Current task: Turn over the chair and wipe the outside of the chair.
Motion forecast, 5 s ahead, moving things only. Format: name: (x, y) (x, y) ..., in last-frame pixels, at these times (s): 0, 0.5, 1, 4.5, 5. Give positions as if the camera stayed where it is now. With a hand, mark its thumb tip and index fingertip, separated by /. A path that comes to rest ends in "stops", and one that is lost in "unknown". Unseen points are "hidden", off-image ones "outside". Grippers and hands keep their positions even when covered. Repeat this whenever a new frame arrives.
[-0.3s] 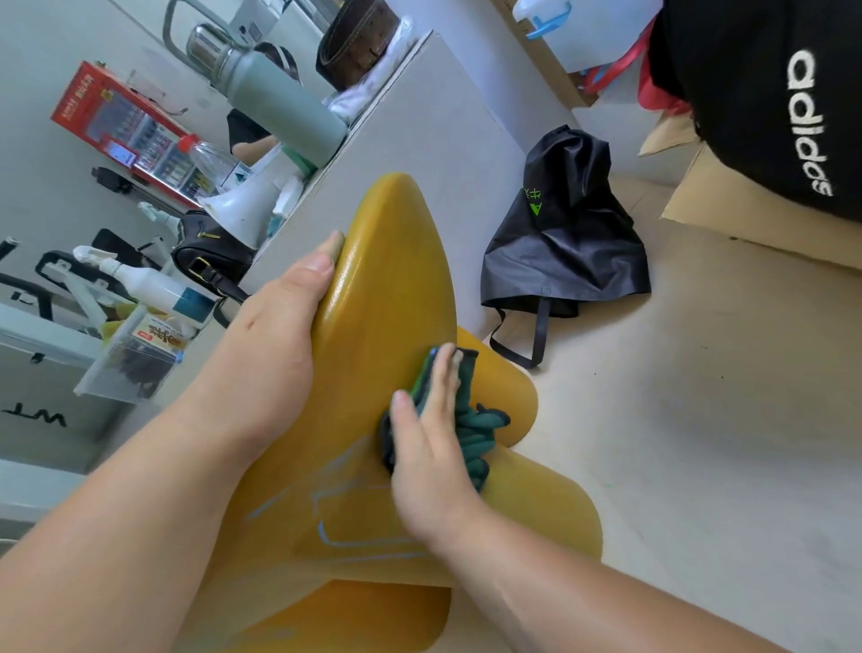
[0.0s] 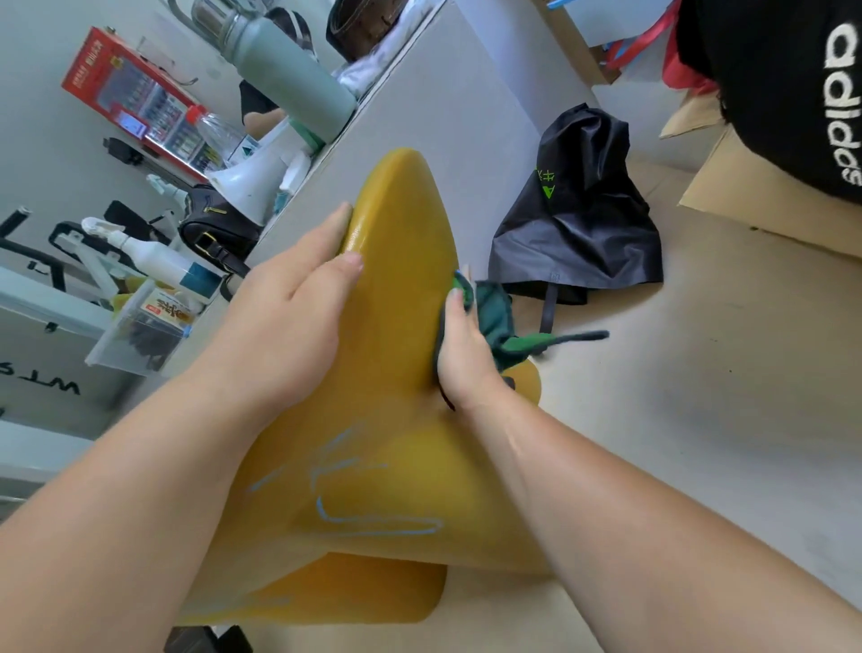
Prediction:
yellow plastic chair: (377, 431) (367, 450) (352, 466) hidden hidden
green cleaning cloth: (488, 334) (480, 488) (507, 452) (491, 214) (470, 135)
left hand: (345, 245)/(351, 187) (342, 252)/(340, 198) (266, 389)/(292, 312) unknown
right hand: (449, 290)/(461, 269) (400, 511)/(431, 439) (461, 430)/(476, 394) (406, 209)/(444, 149) (407, 104)/(415, 65)

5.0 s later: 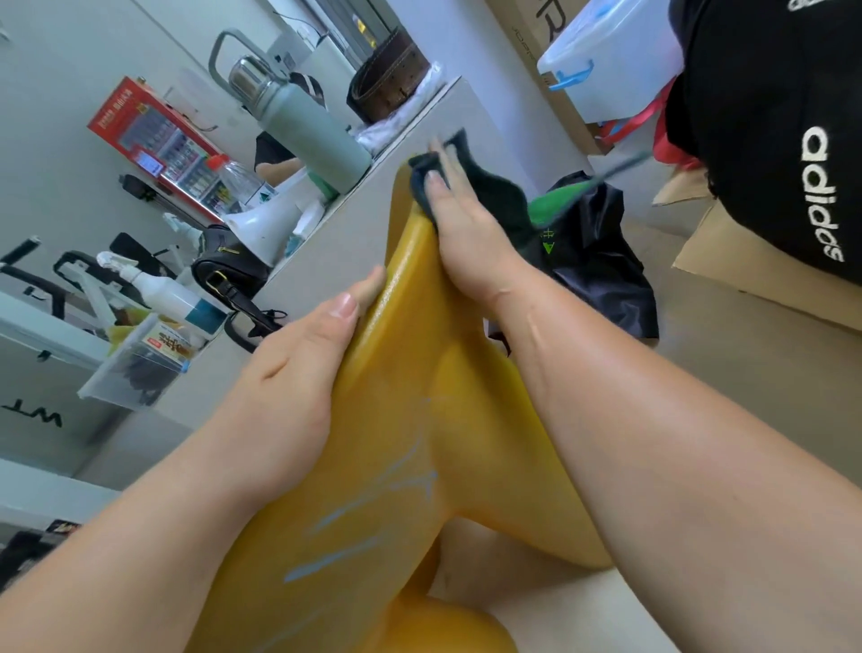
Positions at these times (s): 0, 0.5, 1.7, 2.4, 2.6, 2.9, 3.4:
yellow plastic chair: hidden (389, 480) (393, 506) (407, 494) (412, 487) (411, 490) (389, 534)
green cleaning cloth: (485, 199) (519, 399) (523, 391) (544, 414) (540, 357) (589, 473) (600, 462)
right hand: (430, 171)/(437, 137) (442, 454)/(474, 371) (432, 405)/(465, 323) (466, 413)/(489, 345) (476, 358)/(475, 308) (534, 454)/(553, 408) (539, 447)/(551, 401)

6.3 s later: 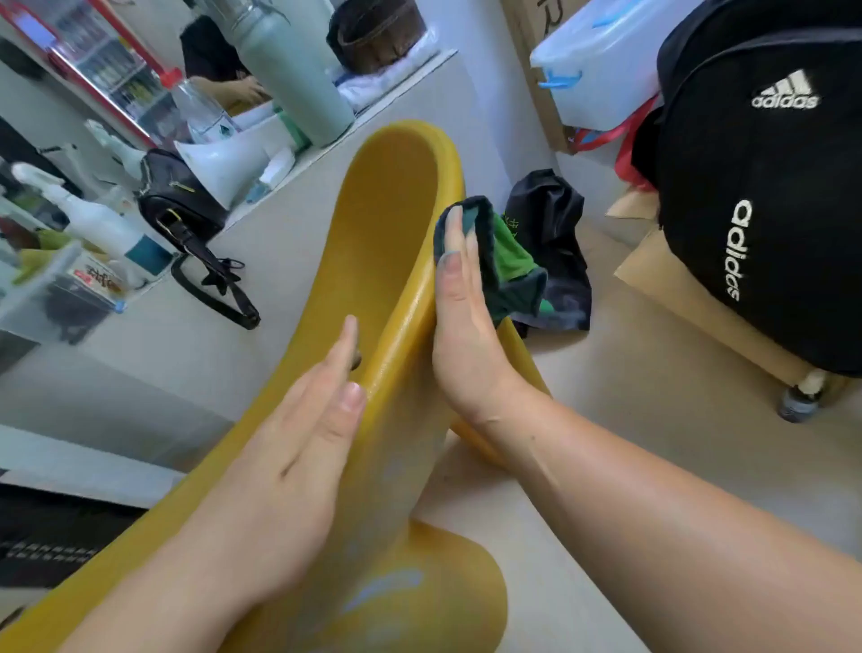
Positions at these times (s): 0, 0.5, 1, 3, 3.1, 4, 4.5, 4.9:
yellow plastic chair: hidden hidden (376, 491) (375, 506) (363, 514) (407, 522) (482, 441) (480, 457)
green cleaning cloth: hidden hidden (458, 490) hidden (487, 487) (478, 426) (557, 423) (516, 434)

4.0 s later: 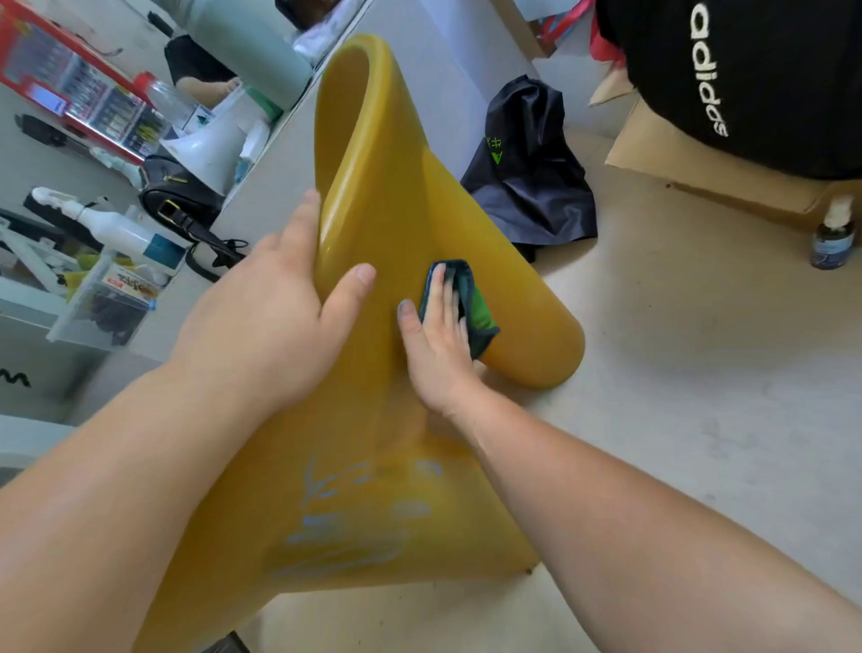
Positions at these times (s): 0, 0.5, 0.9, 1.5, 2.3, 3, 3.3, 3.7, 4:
yellow plastic chair: (377, 370) (437, 291) (434, 302) (347, 342) (320, 432) (313, 435) (323, 431) (333, 413) (318, 401)
green cleaning cloth: (461, 310) (564, 317) (511, 322) (365, 425) (461, 494) (407, 522) (422, 464) (372, 517) (383, 408)
left hand: (371, 262)/(314, 184) (429, 248)/(343, 165) (423, 227)/(354, 160) (233, 413)/(239, 322) (240, 414)/(251, 335) (230, 414)/(246, 337) (241, 415)/(252, 333) (240, 416)/(256, 355) (242, 414)/(256, 338)
right hand: (400, 296)/(440, 264) (539, 276)/(552, 288) (450, 270)/(480, 273) (394, 380)/(385, 329) (422, 464)/(430, 427) (344, 555)/(390, 472) (388, 442)/(418, 388) (295, 583)/(336, 478) (338, 410)/(400, 340)

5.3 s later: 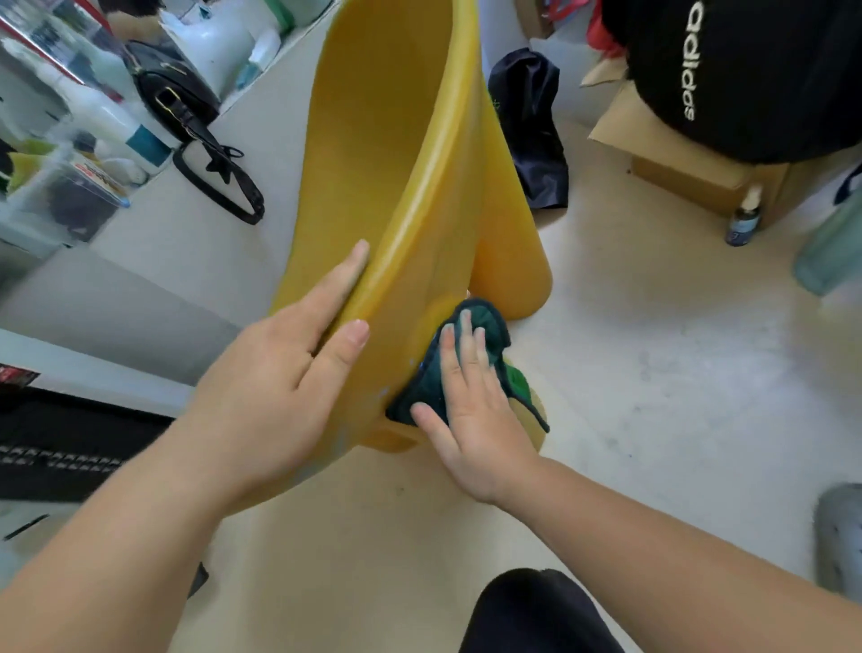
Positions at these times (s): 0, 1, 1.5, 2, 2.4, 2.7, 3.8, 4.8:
yellow plastic chair: (411, 276) (430, 236) (446, 228) (460, 212) (453, 218) (442, 195) (449, 235) (463, 248)
green cleaning cloth: (465, 364) (483, 217) (478, 168) (459, 351) (471, 271) (464, 265) (485, 382) (479, 251)
left hand: (365, 315)/(376, 226) (356, 300)/(384, 227) (371, 309)/(385, 227) (369, 307)/(386, 230) (370, 309)/(385, 227) (364, 307)/(386, 231) (364, 307)/(388, 231) (323, 267)/(363, 229)
right hand: (415, 401)/(454, 326) (473, 139)/(490, 114) (465, 83)/(480, 61) (390, 365)/(432, 293) (480, 192)/(486, 199) (429, 216)/(467, 163) (426, 385)/(466, 330) (396, 258)/(438, 185)

